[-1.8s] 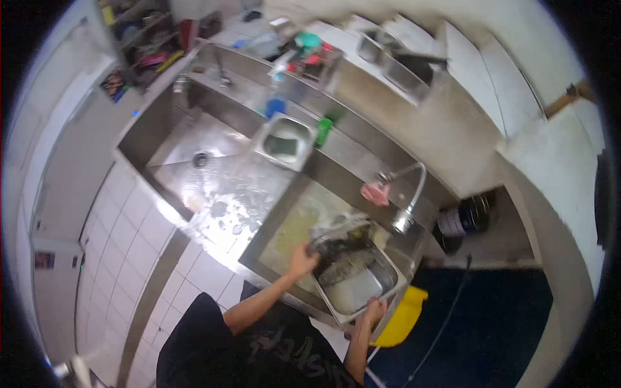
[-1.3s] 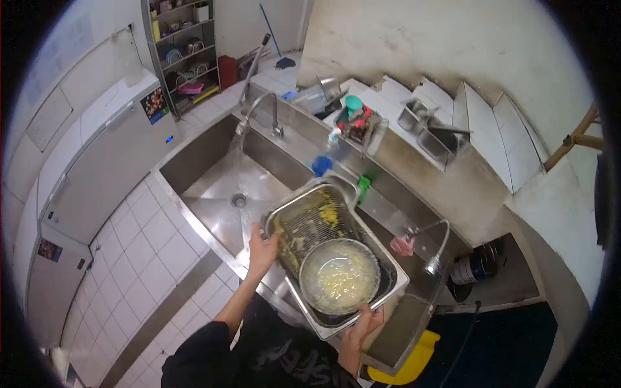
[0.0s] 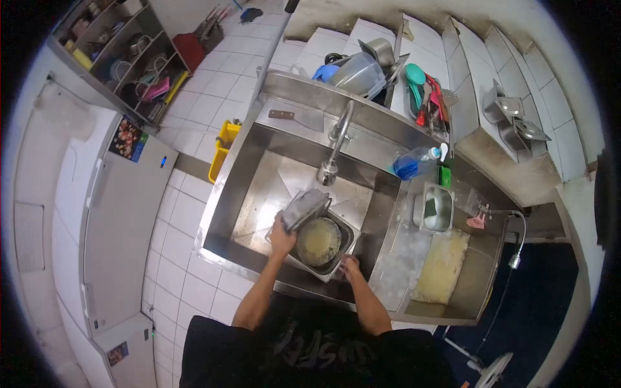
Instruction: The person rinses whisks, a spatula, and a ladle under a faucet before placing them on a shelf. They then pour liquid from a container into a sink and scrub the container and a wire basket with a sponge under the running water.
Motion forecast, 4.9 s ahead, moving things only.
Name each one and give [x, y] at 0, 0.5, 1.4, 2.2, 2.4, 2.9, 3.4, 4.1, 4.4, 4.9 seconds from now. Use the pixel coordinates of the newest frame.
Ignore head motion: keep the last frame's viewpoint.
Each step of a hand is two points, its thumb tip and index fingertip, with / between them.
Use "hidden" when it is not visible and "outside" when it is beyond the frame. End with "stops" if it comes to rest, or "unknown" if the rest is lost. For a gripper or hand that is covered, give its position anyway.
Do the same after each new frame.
rectangular steel pan: [320, 242] [314, 223] stops
wire basket: [312, 228] [310, 211] stops
round steel bowl: [319, 242] [314, 233] [314, 233] [314, 233] [314, 233] [314, 233] [314, 233] [311, 225] [313, 218] [306, 218]
green scrub brush: [445, 177] [445, 177] [445, 177] [449, 179] [474, 185] [350, 243] [312, 229] [295, 206] [312, 201] [318, 215]
left hand: [290, 228]/[277, 209] [326, 191]/[332, 194] [318, 183]/[324, 190] [335, 180]/[336, 189] [324, 174]/[327, 181] [302, 220]/[297, 218] [315, 238]/[312, 220] [300, 212]/[290, 195] [305, 210]/[312, 194] [317, 224]/[316, 206]
right hand: [343, 253]/[344, 251] [327, 233]/[323, 228] [394, 239]/[392, 235] [446, 187]/[459, 170] [465, 193]/[480, 176] [348, 241]/[362, 230] [320, 228]/[325, 228] [330, 226]/[335, 226] [338, 214]/[341, 207] [335, 211]/[333, 209]

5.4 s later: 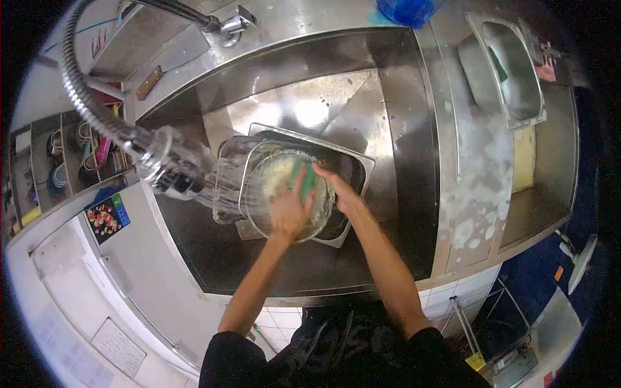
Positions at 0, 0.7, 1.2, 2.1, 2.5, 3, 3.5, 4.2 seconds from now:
green scrub brush: [303, 181] [320, 181] [293, 170] [302, 206] [310, 223] [319, 215] [313, 215] [271, 180]
left hand: [313, 191]/[301, 163] [327, 187]/[307, 165] [307, 172]/[287, 158] [312, 203]/[296, 189] [307, 203]/[299, 196] [312, 195]/[307, 188] [305, 193]/[298, 186] [275, 183]/[279, 166]
right hand: [315, 162]/[310, 166] [308, 158]/[302, 150] [301, 152]/[301, 148] [305, 169]/[310, 150] [295, 169]/[302, 155] [301, 159]/[302, 163] [307, 165]/[307, 175] [321, 210]/[327, 185]

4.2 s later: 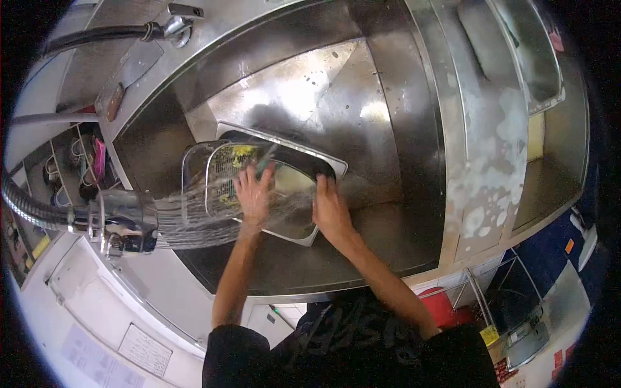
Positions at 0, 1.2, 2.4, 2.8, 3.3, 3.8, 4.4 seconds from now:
round steel bowl: [286, 184] [287, 184] [289, 181] [290, 184] [298, 185] stops
green scrub brush: [260, 175] [300, 215] [265, 185] [294, 198] [315, 197] [287, 199] [335, 218]
left hand: [265, 176]/[267, 158] [306, 211]/[300, 194] [277, 189]/[271, 171] [302, 196]/[289, 183] [322, 191]/[306, 181] [301, 195]/[284, 179] [332, 195]/[323, 184]
right hand: [317, 201]/[320, 174] [292, 163]/[281, 151] [296, 172]/[284, 144] [310, 166]/[295, 150] [309, 165]/[303, 149] [310, 177]/[296, 157] [316, 160]/[318, 146]

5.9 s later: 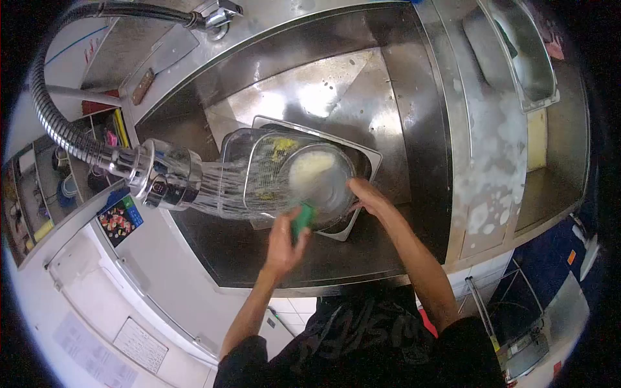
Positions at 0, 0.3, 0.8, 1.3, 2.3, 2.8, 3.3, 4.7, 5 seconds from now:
round steel bowl: [317, 183] [315, 189] [325, 182] [317, 184] [324, 178] [328, 170] [316, 180] [302, 183] [308, 184]
green scrub brush: [302, 221] [278, 191] [321, 163] [332, 157] [327, 164] [326, 200] [295, 174] [309, 183] [306, 162]
left hand: [305, 226]/[296, 207] [288, 186]/[275, 170] [328, 163]/[311, 149] [339, 161]/[327, 143] [336, 166]/[322, 147] [338, 193]/[328, 177] [303, 184]/[297, 169] [318, 192]/[302, 185] [299, 156]/[308, 153]
right hand: [346, 178]/[343, 179] [343, 186]/[339, 189] [343, 189]/[350, 157] [345, 182]/[342, 152] [331, 150]/[331, 140] [334, 157]/[317, 140] [324, 157]/[316, 139] [327, 158]/[328, 150] [323, 175]/[327, 152]

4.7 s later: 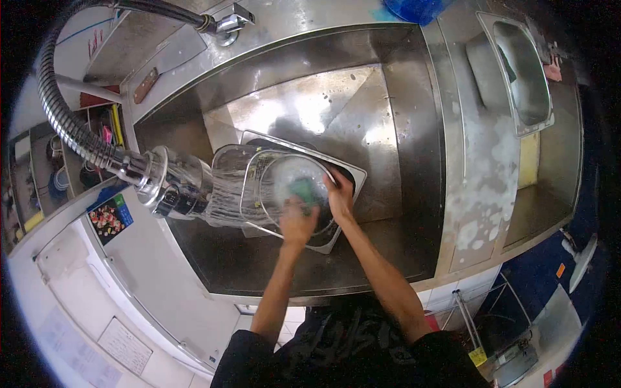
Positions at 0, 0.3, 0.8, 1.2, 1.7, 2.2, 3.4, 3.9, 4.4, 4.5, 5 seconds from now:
round steel bowl: [298, 194] [304, 196] [312, 191] [314, 191] [316, 196] [313, 195] [299, 194] [297, 193] [298, 195] [297, 192] [299, 187]
green scrub brush: [304, 194] [303, 174] [319, 219] [316, 213] [285, 218] [306, 243] [285, 188] [318, 204] [324, 199] [313, 182] [295, 189]
left hand: [312, 204]/[297, 196] [296, 167]/[305, 165] [327, 209]/[317, 187] [320, 213]/[312, 199] [295, 228]/[286, 213] [306, 258]/[305, 237] [297, 195]/[274, 184] [315, 207]/[305, 186] [318, 187]/[319, 184] [304, 177]/[309, 173] [307, 188]/[284, 174]
right hand: [324, 171]/[324, 163] [320, 188]/[324, 166] [313, 174]/[307, 152] [321, 176]/[313, 154] [345, 184]/[349, 164] [347, 183]/[347, 169] [336, 161]/[321, 164] [329, 157]/[323, 164] [330, 161]/[315, 169] [332, 164]/[318, 168] [319, 168]/[322, 152]

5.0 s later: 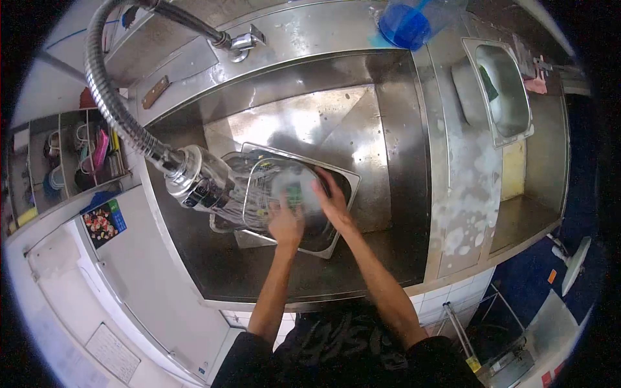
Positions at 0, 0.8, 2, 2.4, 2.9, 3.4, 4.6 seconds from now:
wire basket: [278, 198] [278, 198] [278, 198] [278, 198] [278, 198] [278, 198] [321, 205]
round steel bowl: [296, 197] [305, 197] [283, 194] [294, 169] [328, 154] [339, 126] [339, 126]
green scrub brush: [291, 200] [318, 224] [260, 247] [297, 209] [252, 186] [253, 223] [213, 242]
left hand: [302, 200]/[281, 185] [298, 194]/[304, 189] [234, 218]/[241, 216] [299, 213]/[275, 190] [257, 189]/[235, 178] [263, 222]/[249, 207] [223, 237]/[203, 222]
right hand: [316, 179]/[318, 166] [313, 180]/[312, 167] [318, 152]/[314, 154] [347, 156]/[332, 183] [386, 131]/[376, 141] [344, 147]/[348, 137] [374, 187]/[369, 210]

